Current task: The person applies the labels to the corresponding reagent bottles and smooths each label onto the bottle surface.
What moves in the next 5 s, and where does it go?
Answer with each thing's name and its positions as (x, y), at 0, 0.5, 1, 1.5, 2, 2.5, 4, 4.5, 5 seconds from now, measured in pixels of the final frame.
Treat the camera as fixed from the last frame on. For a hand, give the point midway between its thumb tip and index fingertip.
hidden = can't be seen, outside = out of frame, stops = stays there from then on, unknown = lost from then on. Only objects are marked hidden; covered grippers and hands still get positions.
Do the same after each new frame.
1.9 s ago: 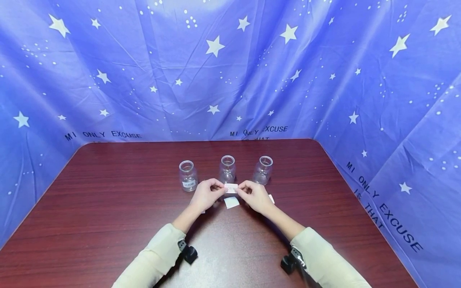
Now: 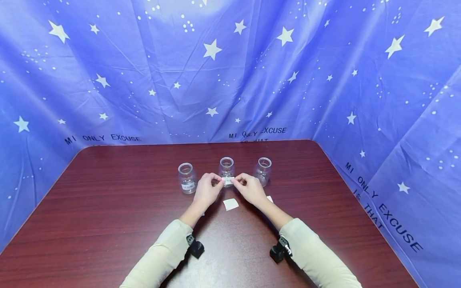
left hand: (226, 182) (226, 182) (225, 182) (224, 180) (222, 177) stops
right hand: (236, 182) (236, 179) (235, 172) stops

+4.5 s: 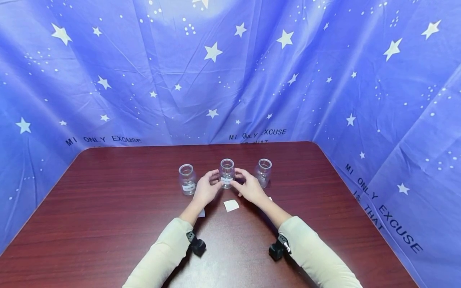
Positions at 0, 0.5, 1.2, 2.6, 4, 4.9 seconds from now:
left hand: (224, 176) (223, 175) (223, 185) (265, 205) (263, 202) (261, 205)
right hand: (235, 176) (236, 175) (243, 180) (275, 203) (274, 201) (272, 199)

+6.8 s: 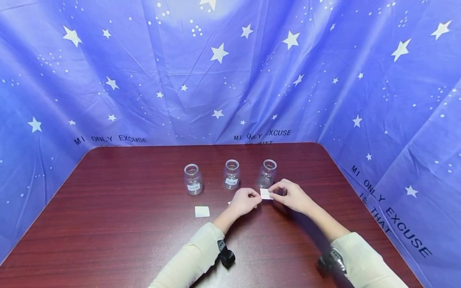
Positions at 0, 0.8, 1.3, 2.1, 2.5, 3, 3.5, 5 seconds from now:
white adhesive label: (266, 194) (266, 197) (266, 197) (269, 194) (272, 190) (277, 187) (279, 187) (275, 189)
white label backing paper: (266, 194) (265, 198) (265, 197) (267, 196) (269, 193) (271, 193) (271, 194) (269, 204)
right hand: (274, 195) (270, 199) (270, 198) (277, 193) (282, 190) (288, 187) (290, 187) (285, 188)

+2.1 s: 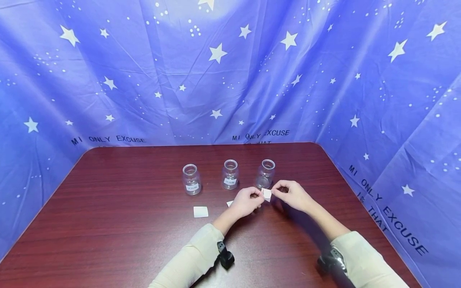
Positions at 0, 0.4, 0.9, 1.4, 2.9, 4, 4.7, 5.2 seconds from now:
white adhesive label: (267, 194) (270, 190) (275, 187) (278, 187) (273, 188) (262, 190) (261, 188) (262, 186)
left hand: (267, 200) (267, 199) (268, 200) (268, 202) (264, 210) (264, 190) stops
right hand: (276, 193) (280, 190) (286, 187) (289, 187) (284, 188) (272, 189) (266, 191) (266, 193)

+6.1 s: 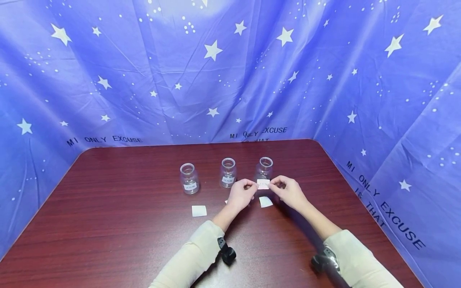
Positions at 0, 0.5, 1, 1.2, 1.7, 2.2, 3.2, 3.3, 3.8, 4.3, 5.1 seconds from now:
left hand: (261, 187) (264, 188) (264, 186) (264, 185) (263, 185) (263, 184) (260, 176) stops
right hand: (273, 186) (276, 185) (276, 183) (276, 182) (275, 181) (276, 180) (275, 175) stops

